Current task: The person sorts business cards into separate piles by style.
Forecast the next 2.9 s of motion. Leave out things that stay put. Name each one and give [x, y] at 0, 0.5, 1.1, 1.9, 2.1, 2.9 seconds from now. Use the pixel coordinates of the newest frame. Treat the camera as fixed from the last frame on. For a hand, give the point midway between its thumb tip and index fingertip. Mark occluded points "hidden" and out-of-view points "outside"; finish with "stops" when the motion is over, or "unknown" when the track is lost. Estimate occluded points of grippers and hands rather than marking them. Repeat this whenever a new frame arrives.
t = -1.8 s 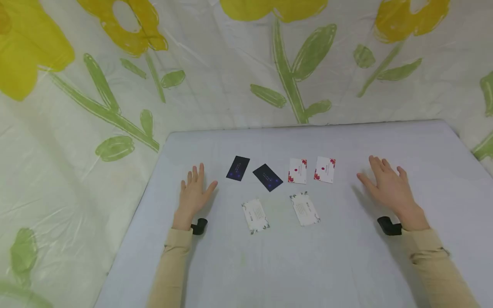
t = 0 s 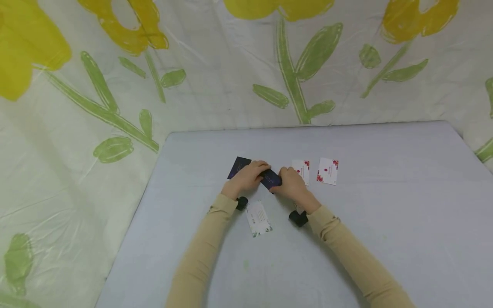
dark navy business card: [270, 179] [264, 180] [257, 188] stops
left hand: [263, 172] [251, 172] [243, 183] [244, 184] [244, 185] [229, 174]
right hand: [272, 185] [272, 174] [264, 181] [263, 184] [263, 184] [239, 161]

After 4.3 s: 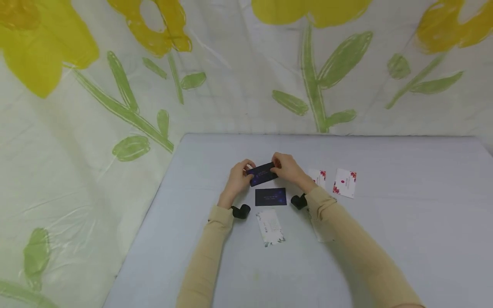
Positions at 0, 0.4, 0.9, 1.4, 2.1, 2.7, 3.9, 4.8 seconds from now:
dark navy business card: [263, 174] [269, 177] [273, 192] [273, 196] stops
left hand: [250, 171] [254, 171] [256, 185] [257, 188] [257, 190] [257, 189] [313, 187] [302, 187]
right hand: [270, 167] [278, 172] [282, 187] [281, 190] [280, 191] [282, 187] [310, 172] [317, 174]

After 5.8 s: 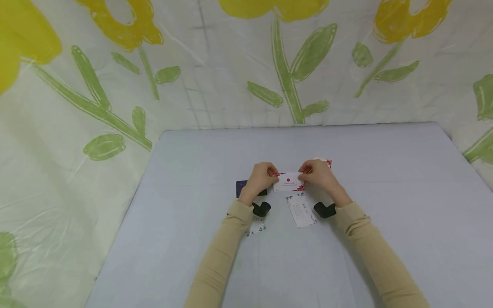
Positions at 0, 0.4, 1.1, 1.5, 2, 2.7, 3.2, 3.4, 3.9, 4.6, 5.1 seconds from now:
white business card with red flowers: [326, 164] [326, 164] [326, 164] [326, 164] [327, 170] [328, 170] [326, 168] [318, 168] [291, 179] [288, 182] [289, 184]
left hand: [275, 177] [273, 177] [275, 176] [305, 172] [318, 176] [315, 177] [310, 163] [301, 162] [278, 171] [274, 176] [278, 177]
right hand: [296, 175] [296, 177] [296, 174] [316, 155] [317, 161] [326, 164] [333, 163] [325, 163] [301, 174] [297, 177] [299, 179]

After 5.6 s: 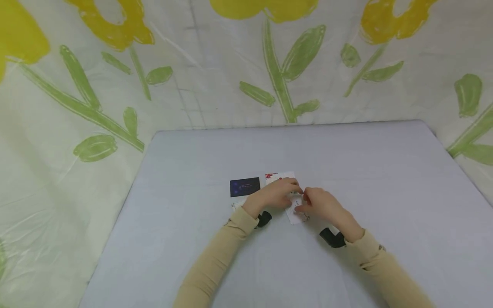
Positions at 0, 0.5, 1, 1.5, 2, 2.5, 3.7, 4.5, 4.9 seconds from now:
white business card with green leaves: [295, 209] [296, 207] [295, 205] [310, 186] [318, 176] [317, 178] stops
white business card with green leaves: [237, 205] [237, 205] [237, 205] [237, 205] [237, 205] [237, 205] [237, 205] [246, 219] [247, 220]
left hand: [293, 198] [292, 202] [289, 197] [297, 179] [303, 171] [303, 172] [266, 184] [243, 207] [240, 210]
right hand: [299, 207] [296, 217] [300, 212] [321, 182] [329, 170] [327, 172] [273, 200] [246, 224] [250, 224]

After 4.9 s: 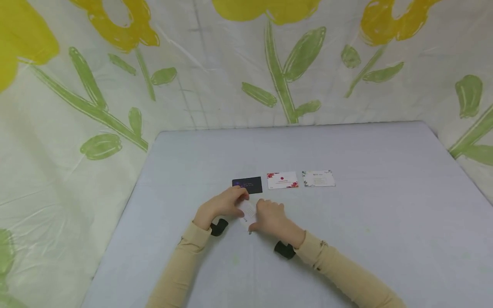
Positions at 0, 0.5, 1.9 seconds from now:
white business card with green leaves: [247, 214] [250, 216] [312, 169]
left hand: [242, 208] [241, 210] [295, 166]
right hand: [252, 223] [255, 220] [320, 168]

